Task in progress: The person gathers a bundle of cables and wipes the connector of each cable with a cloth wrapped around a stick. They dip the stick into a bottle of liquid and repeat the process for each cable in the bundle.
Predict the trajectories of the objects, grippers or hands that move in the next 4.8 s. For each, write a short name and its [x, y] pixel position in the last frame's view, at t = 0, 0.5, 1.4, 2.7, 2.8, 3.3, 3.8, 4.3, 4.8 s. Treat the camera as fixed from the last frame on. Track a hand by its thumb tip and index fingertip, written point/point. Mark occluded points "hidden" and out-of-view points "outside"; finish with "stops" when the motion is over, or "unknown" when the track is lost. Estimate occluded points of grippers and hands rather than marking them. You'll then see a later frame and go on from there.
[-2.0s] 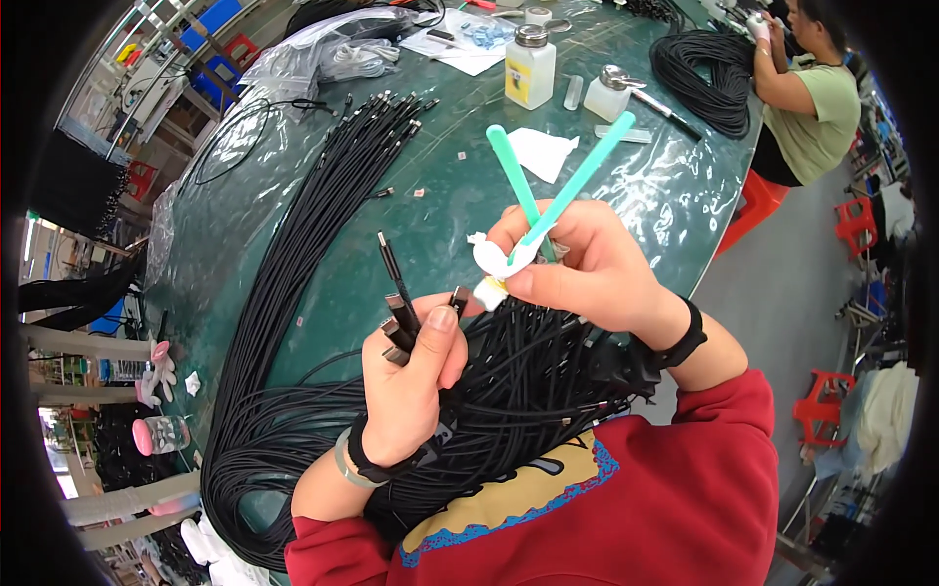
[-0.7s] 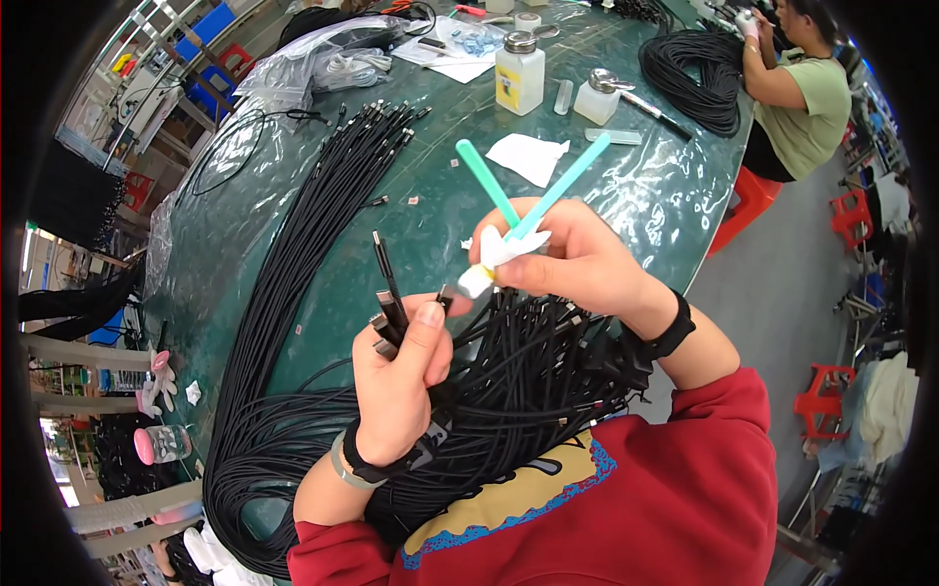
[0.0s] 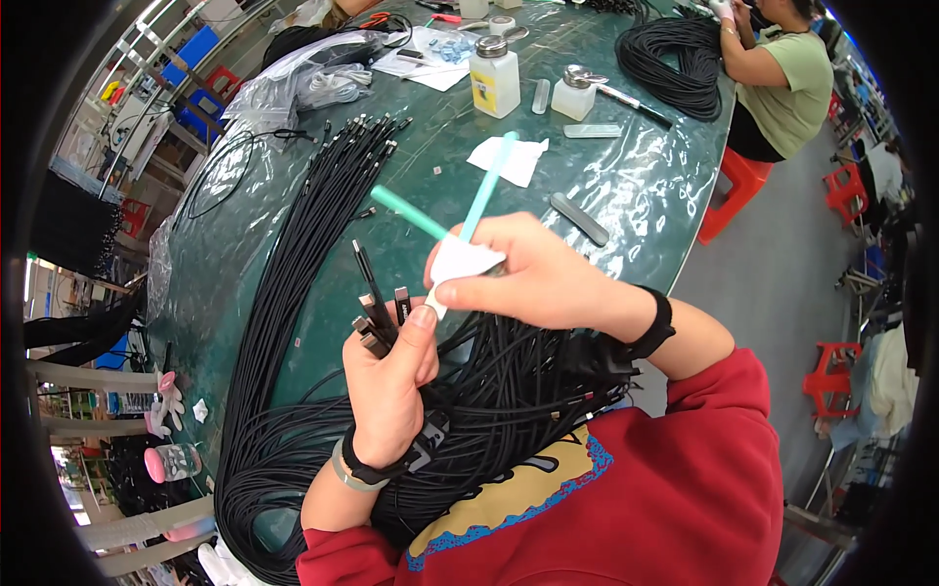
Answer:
green stick wrapped in white cloth: [472, 223] [460, 212] [451, 214] [459, 220] [472, 230] [460, 205] [460, 220] [496, 195] [476, 232]
green stick with small white tip: [425, 223] [411, 209] [409, 221] [409, 230] [432, 242] [430, 202] [424, 223] [482, 209] [560, 164]
left hand: [421, 308]/[433, 318] [418, 310]/[432, 353] [422, 315]/[469, 319] [442, 326]/[445, 305] [438, 324]/[442, 302] [438, 311]/[449, 303] [406, 299]/[444, 314] [419, 301]/[453, 309] [413, 300]/[438, 300]
right hand: [448, 288]/[433, 271] [434, 277]/[428, 268] [447, 276]/[440, 265] [451, 282]/[443, 268] [462, 285]/[456, 276] [456, 279]/[448, 266] [449, 287]/[445, 274] [510, 237]/[520, 223] [557, 185]/[573, 179]

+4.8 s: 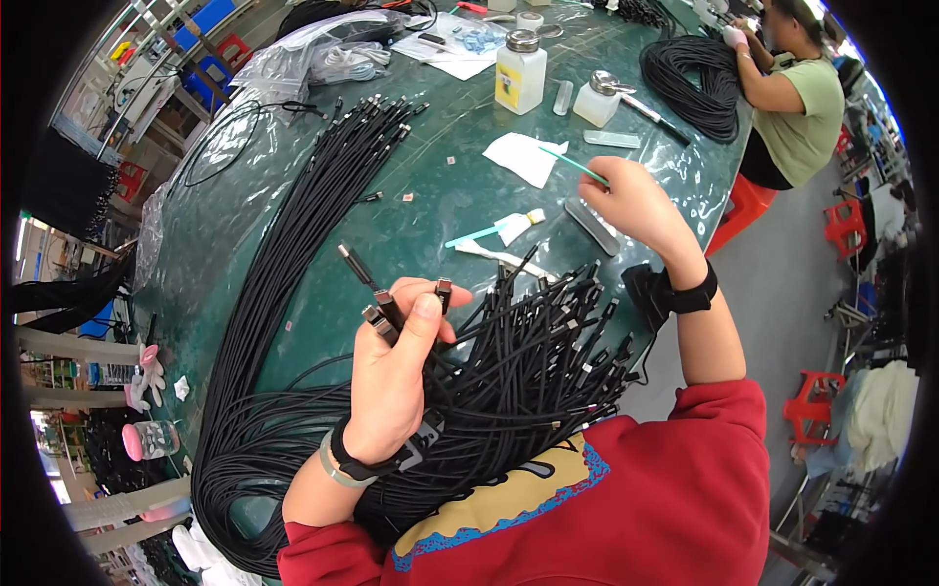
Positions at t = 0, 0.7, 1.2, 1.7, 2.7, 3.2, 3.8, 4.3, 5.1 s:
bunch of black cables with connectors: [398, 319] [424, 324] [459, 349] [402, 378] [433, 375] [399, 351] [421, 372] [421, 369] [426, 375]
green stick with small white tip: [584, 170] [585, 193] [515, 205] [527, 292] [504, 203] [514, 320] [463, 302] [557, 204] [593, 301]
flat grey file: [591, 226] [583, 219] [505, 278] [501, 323] [485, 237] [489, 318] [445, 290] [512, 261] [594, 225]
left hand: [429, 296]/[453, 297] [458, 306]/[491, 293] [484, 339]/[507, 339] [450, 361]/[469, 348] [482, 355]/[490, 346] [431, 329]/[458, 341] [461, 357]/[478, 353] stops
right hand: [579, 190]/[595, 186] [576, 230]/[590, 218] [524, 265]/[505, 245] [505, 347]/[489, 305] [478, 248]/[469, 228] [499, 335]/[484, 306] [466, 308]/[454, 285] [567, 213]/[576, 211] [510, 349]/[506, 330]

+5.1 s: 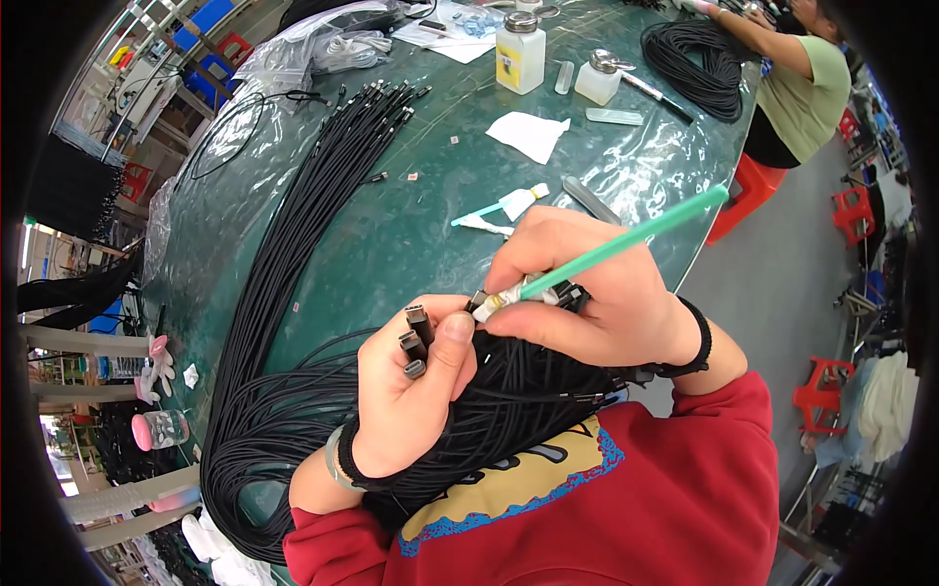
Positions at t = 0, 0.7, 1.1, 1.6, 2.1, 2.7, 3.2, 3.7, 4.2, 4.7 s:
bunch of black cables with connectors: [425, 340] [421, 338] [421, 335] [418, 334] [410, 327] [401, 317] [399, 313] [397, 309] [402, 317] [399, 324]
green stick with small white tip: [590, 258] [584, 226] [576, 211] [564, 196] [568, 204] [632, 80] [622, 30] [618, 29] [565, 135] [555, 188]
right hand: [508, 309]/[503, 288] [507, 283]/[509, 264] [507, 274]/[508, 257] [503, 266]/[506, 254] [505, 269]/[506, 252] [595, 98]/[594, 94] [606, 44]/[612, 43] [603, 45]/[610, 46] [518, 175]/[513, 168] [485, 252]/[485, 231]

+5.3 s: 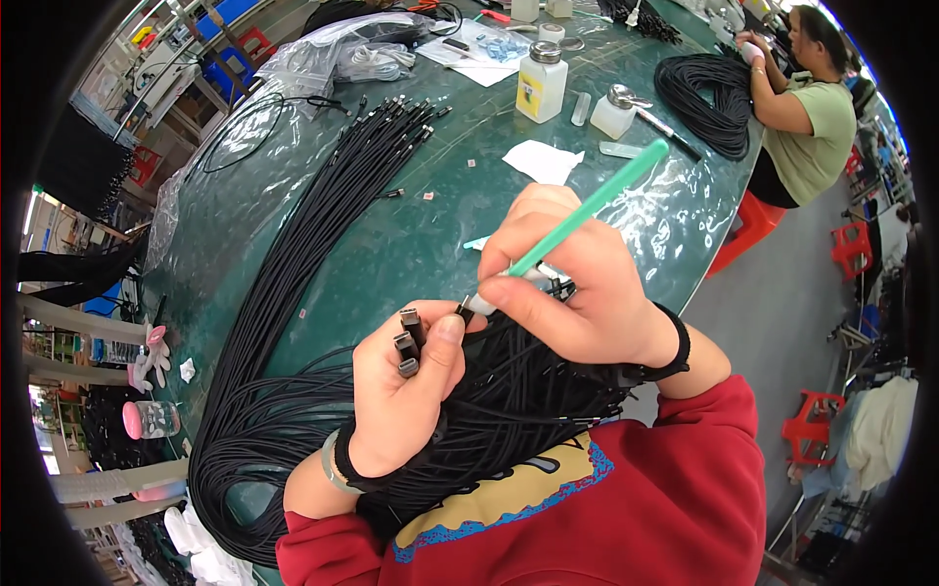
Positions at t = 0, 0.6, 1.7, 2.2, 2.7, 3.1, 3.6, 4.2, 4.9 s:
bunch of black cables with connectors: [418, 340] [416, 331] [424, 319] [411, 347] [419, 316] [424, 319] [429, 328] [423, 337] [422, 329]
green stick wrapped in white cloth: [477, 243] [477, 243] [477, 243] [477, 243] [477, 243] [515, 233] [544, 223] [532, 212] [556, 209]
green stick with small white tip: [560, 233] [582, 257] [581, 230] [584, 251] [586, 166] [606, 194] stops
left hand: [452, 317]/[474, 322] [446, 313]/[475, 332] [452, 307]/[488, 324] [472, 334]/[467, 307] [457, 301]/[481, 307] [457, 304]/[486, 314] [459, 315]/[490, 314] stops
right hand: [501, 278]/[502, 264] [501, 282]/[504, 270] [509, 271]/[509, 261] [509, 283]/[512, 273] [576, 205]/[581, 196] [548, 227]/[542, 214] [502, 287]/[500, 244] [488, 287]/[498, 248] [504, 271]/[507, 238]

